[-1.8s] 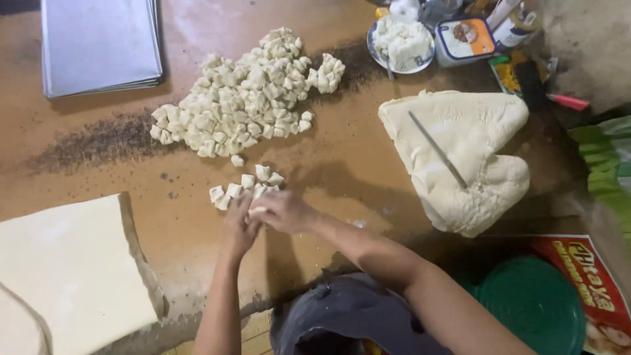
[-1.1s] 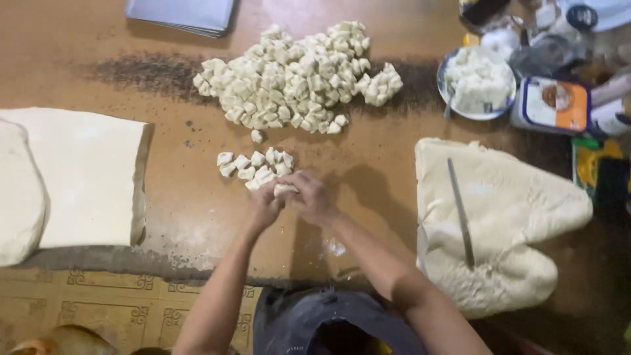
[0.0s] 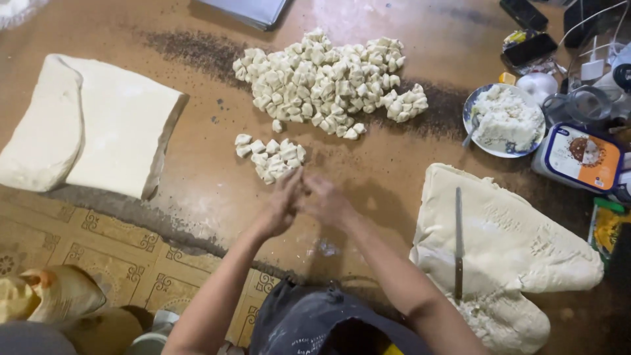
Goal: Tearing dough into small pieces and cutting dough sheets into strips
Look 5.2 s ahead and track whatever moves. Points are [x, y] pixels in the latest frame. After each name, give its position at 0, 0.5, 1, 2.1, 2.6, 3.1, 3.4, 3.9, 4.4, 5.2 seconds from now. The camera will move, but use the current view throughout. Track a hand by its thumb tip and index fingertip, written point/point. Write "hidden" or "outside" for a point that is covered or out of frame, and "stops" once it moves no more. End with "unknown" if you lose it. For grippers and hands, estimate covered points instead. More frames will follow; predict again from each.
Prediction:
long knife with wooden handle: [458, 244] [458, 244] [458, 244] [461, 232] [253, 139] [133, 115] [142, 130] [127, 130] [70, 131] [48, 181]
large smooth dough sheet: [91, 126] [91, 126] [91, 126] [91, 126] [91, 126] [91, 126] [91, 126] [83, 120] [76, 125] [29, 116]
handful of dough pieces: [271, 158] [271, 158] [275, 134] hidden hidden hidden hidden hidden hidden hidden
small dough piece: hidden [313, 214] hidden [177, 194] [74, 272] [63, 296] [80, 197] [64, 151] outside outside
left hand: [293, 200]/[300, 163] [311, 224]/[309, 225] [289, 151]/[277, 129] [186, 204]/[183, 195] [84, 268]/[84, 262] [75, 290]/[68, 284] [85, 206]/[79, 196] [56, 162]/[66, 150] outside outside
right hand: [292, 199]/[298, 180] [306, 193]/[314, 179] [286, 154]/[285, 126] [425, 271]/[429, 269] [221, 157]/[226, 174] [113, 165]/[114, 163] [120, 166]/[120, 171] [98, 155]/[106, 154] [37, 147]/[63, 136] [19, 206]/[37, 180]

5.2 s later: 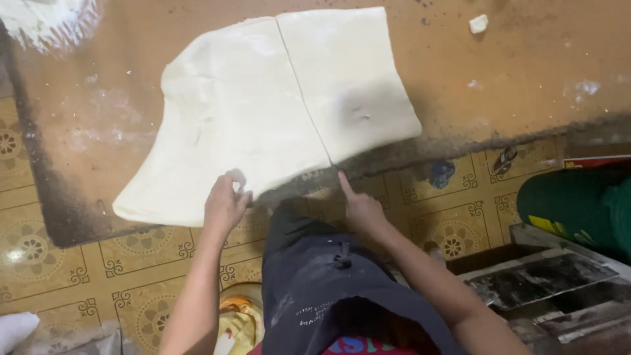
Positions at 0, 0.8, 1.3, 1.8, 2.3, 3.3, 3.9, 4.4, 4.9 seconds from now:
long knife with wooden handle: [337, 171] [292, 31] [357, 160] [316, 55] [362, 119] [354, 75] [340, 48] [333, 37] [391, 175]
large smooth dough sheet: [266, 118] [257, 106] [263, 109] [261, 112] [259, 114] [253, 115] [249, 113] [243, 112] [242, 115]
small dough piece: [237, 186] [248, 179] [246, 180] [245, 185] [246, 185] [245, 184] [243, 184] [244, 184] [242, 179]
right hand: [348, 203]/[338, 172] [317, 81]/[304, 46] [374, 199]/[367, 173] [325, 94]/[325, 64] [376, 158]/[369, 128] [360, 111]/[359, 83] [353, 82]/[350, 52] [347, 76]/[340, 43] [412, 213]/[404, 185]

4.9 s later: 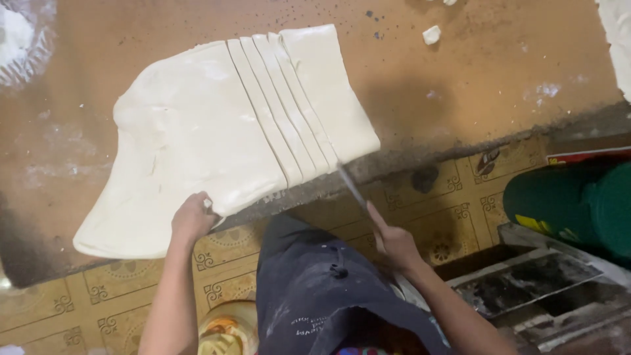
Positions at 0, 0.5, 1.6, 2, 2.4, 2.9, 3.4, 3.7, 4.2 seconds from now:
long knife with wooden handle: [355, 192] [294, 40] [320, 71] [384, 204] [323, 46] [376, 150] [400, 204] [355, 132] [280, 122]
large smooth dough sheet: [202, 140] [193, 136] [192, 151] [184, 151] [187, 149] [188, 154] [184, 163] stops
small dough piece: [207, 203] [205, 206] [205, 213] [201, 207] [206, 209] [204, 204] [307, 229] [329, 179] hidden
left hand: [218, 220]/[213, 207] [217, 222]/[212, 211] [215, 222]/[210, 210] [211, 222]/[208, 212] [215, 223]/[212, 215] [212, 220]/[210, 212] [328, 239]/[309, 228] [348, 185]/[329, 174] [339, 149]/[330, 121]
right hand: [378, 229]/[368, 201] [309, 77]/[302, 46] [332, 95]/[323, 68] [410, 233]/[394, 202] [338, 80]/[331, 50] [392, 187]/[382, 156] [433, 239]/[416, 212] [374, 173]/[374, 144] [304, 44]/[311, 30]

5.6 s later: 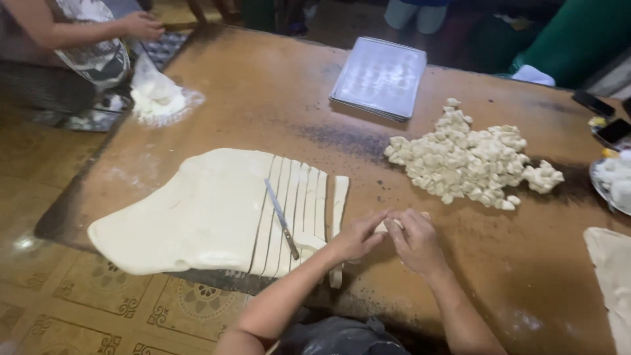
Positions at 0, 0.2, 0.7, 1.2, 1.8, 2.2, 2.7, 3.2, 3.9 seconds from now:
long dough strip: [340, 245] [337, 245] [336, 243] [328, 253] [327, 252] [331, 252] [332, 251] [328, 241] [327, 244]
left hand: [389, 236]/[388, 208] [383, 245]/[381, 237] [372, 255]/[382, 227] [373, 255]/[386, 245] [372, 257]/[382, 240] [380, 258]/[384, 260] [373, 250]/[371, 251] [365, 243]/[373, 230] [367, 251]/[371, 251]
right hand: [386, 224]/[385, 216] [380, 232]/[382, 224] [372, 248]/[382, 231] [380, 245]/[391, 234] [374, 249]/[387, 230] [381, 237]/[389, 239] [369, 235]/[377, 234] [357, 238]/[363, 231] [362, 232]/[369, 229]

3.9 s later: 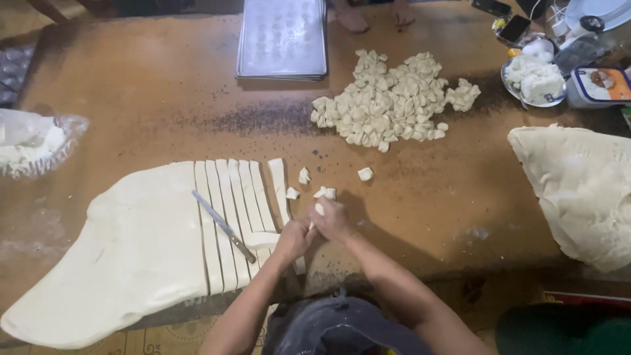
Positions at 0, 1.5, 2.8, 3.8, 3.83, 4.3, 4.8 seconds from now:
long dough strip: [281, 239] [314, 217] [320, 209] [327, 221] [317, 212] hidden hidden
handful of dough pieces: [310, 189] [310, 189] [310, 189] [310, 189] [310, 189] [321, 153] [322, 116]
left hand: [319, 235]/[323, 233] [309, 229]/[311, 194] [315, 220]/[319, 194] [334, 233]/[324, 224] [330, 225]/[319, 207] [317, 162]/[309, 139] [292, 204]/[285, 194]
right hand: [309, 216]/[316, 211] [309, 221]/[313, 201] [316, 217]/[317, 213] [345, 205]/[352, 190] [344, 213]/[352, 191] [320, 158]/[328, 140] [268, 180]/[270, 168]

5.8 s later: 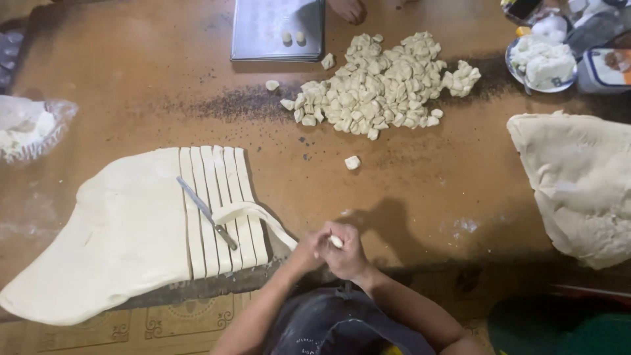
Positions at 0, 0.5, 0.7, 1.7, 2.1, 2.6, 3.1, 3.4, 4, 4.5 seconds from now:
long dough strip: [278, 230] [247, 215] [263, 216] [258, 223] [256, 213] [261, 221] [263, 212] [254, 217] [246, 215] [253, 215]
left hand: [335, 253]/[335, 240] [313, 207]/[309, 203] [321, 229]/[318, 230] [310, 223]/[318, 192] [318, 223]/[324, 213] [322, 232]/[321, 229] [324, 222]/[324, 221] [299, 222]/[309, 186] [292, 225]/[302, 186] [301, 212]/[304, 207]
right hand: [311, 234]/[320, 247] [292, 204]/[297, 192] [315, 203]/[327, 204] [301, 219]/[308, 213] [316, 210]/[329, 195] [321, 201]/[331, 196] [318, 200]/[325, 198] [297, 214]/[305, 198] [286, 217]/[294, 204] [295, 207]/[299, 201]

